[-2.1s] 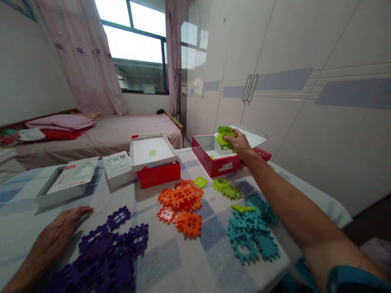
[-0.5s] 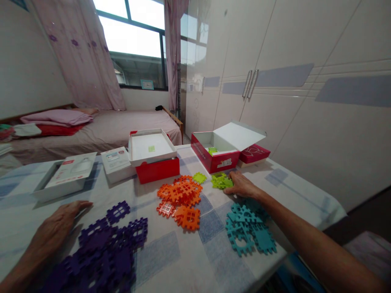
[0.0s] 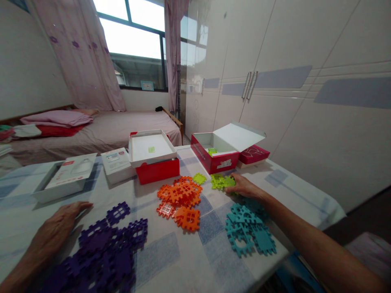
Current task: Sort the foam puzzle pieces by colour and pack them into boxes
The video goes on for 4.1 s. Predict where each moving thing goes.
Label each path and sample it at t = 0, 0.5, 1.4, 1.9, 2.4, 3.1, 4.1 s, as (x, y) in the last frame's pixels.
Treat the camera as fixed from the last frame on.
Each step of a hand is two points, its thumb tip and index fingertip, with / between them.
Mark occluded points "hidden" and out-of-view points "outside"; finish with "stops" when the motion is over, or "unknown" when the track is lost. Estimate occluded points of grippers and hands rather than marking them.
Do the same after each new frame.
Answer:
green puzzle pieces: (227, 182) (226, 146) (213, 151) (213, 151) hidden hidden hidden
green puzzle pieces: (217, 182) (217, 182) (218, 182) (218, 169) (212, 149) stops
right hand: (226, 190)/(227, 181) (228, 141)/(233, 136) (221, 189)/(214, 176) (223, 174)/(217, 167) (213, 146)/(212, 141) (207, 180)/(202, 175) (245, 122)/(248, 124)

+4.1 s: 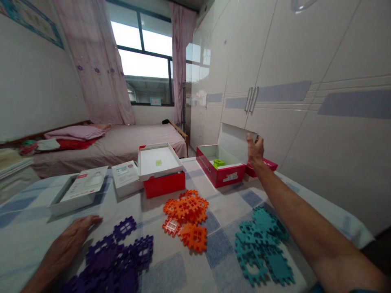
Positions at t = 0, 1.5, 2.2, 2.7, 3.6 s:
large white patterned box lid: (159, 160) (159, 160) (159, 160) (148, 153) (81, 198)
red box with white interior: (165, 183) (165, 183) (165, 183) (165, 183) (163, 169)
left hand: (88, 221)/(101, 222) (93, 219)/(102, 222) (94, 219)/(103, 222) (87, 214)/(100, 213) (58, 223)/(65, 208)
right hand: (249, 135)/(253, 137) (214, 169)/(211, 160) (190, 172)/(184, 161) (166, 164)/(165, 162) (152, 180)/(163, 174)

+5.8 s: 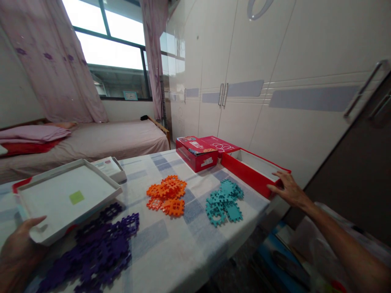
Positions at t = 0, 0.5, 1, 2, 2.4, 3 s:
teal puzzle pieces: (229, 201) (229, 201) (227, 203) (222, 180) (241, 161) (253, 168)
right hand: (269, 184)/(272, 175) (261, 182)/(267, 170) (218, 189)/(224, 178) (222, 175)/(222, 170) (241, 155)/(244, 151) (208, 167)/(206, 163)

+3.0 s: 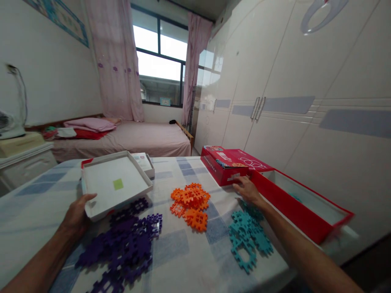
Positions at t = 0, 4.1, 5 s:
teal puzzle pieces: (246, 247) (285, 181) hidden
right hand: (236, 183)/(234, 179) (272, 175)/(276, 172) (248, 205)/(247, 192)

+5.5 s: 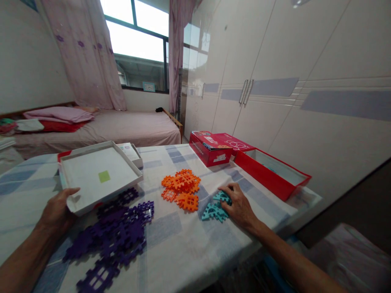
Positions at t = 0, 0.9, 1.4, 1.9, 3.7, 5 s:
large white patterned box lid: (100, 175) (101, 176) (98, 176) (100, 176) hidden (282, 153)
teal puzzle pieces: (224, 198) (270, 164) hidden hidden hidden hidden
right hand: (224, 201)/(219, 190) (261, 160)/(264, 156) (252, 204)/(251, 199) (230, 206)/(229, 194) (213, 168)/(212, 155) (304, 167)/(307, 169)

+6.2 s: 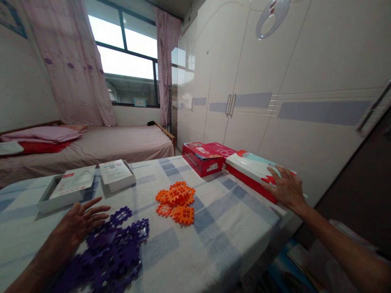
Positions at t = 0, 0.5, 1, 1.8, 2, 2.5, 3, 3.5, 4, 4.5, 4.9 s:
large white patterned box lid: (260, 169) (262, 168) (260, 173) (193, 167) stops
small white box tray: (120, 181) (120, 181) (120, 181) (115, 181) (114, 180) (127, 193) (133, 198) (131, 200) (139, 191) (143, 192) (143, 192)
small white printed box lid: (115, 171) (115, 171) (115, 171) (115, 171) (114, 171) (128, 182) (133, 185) (131, 183) (107, 188) (111, 189) (108, 196)
left hand: (86, 200)/(102, 200) (84, 201)/(100, 201) (87, 202)/(101, 200) (72, 203)/(87, 202) (75, 202)/(91, 202) (91, 201)/(98, 200) (117, 205)/(118, 202) (112, 204)/(110, 210) (86, 206)/(83, 208) (89, 210)/(81, 200) (88, 211)/(92, 203)
right hand: (265, 180)/(270, 169) (263, 176)/(263, 168) (250, 181)/(248, 172) (129, 190)/(124, 178) (130, 183)/(124, 180) (139, 194)/(139, 195) (142, 207)/(136, 205) (143, 207)/(137, 204) (151, 203)/(146, 202) (165, 210)/(165, 189) (175, 200)/(170, 192)

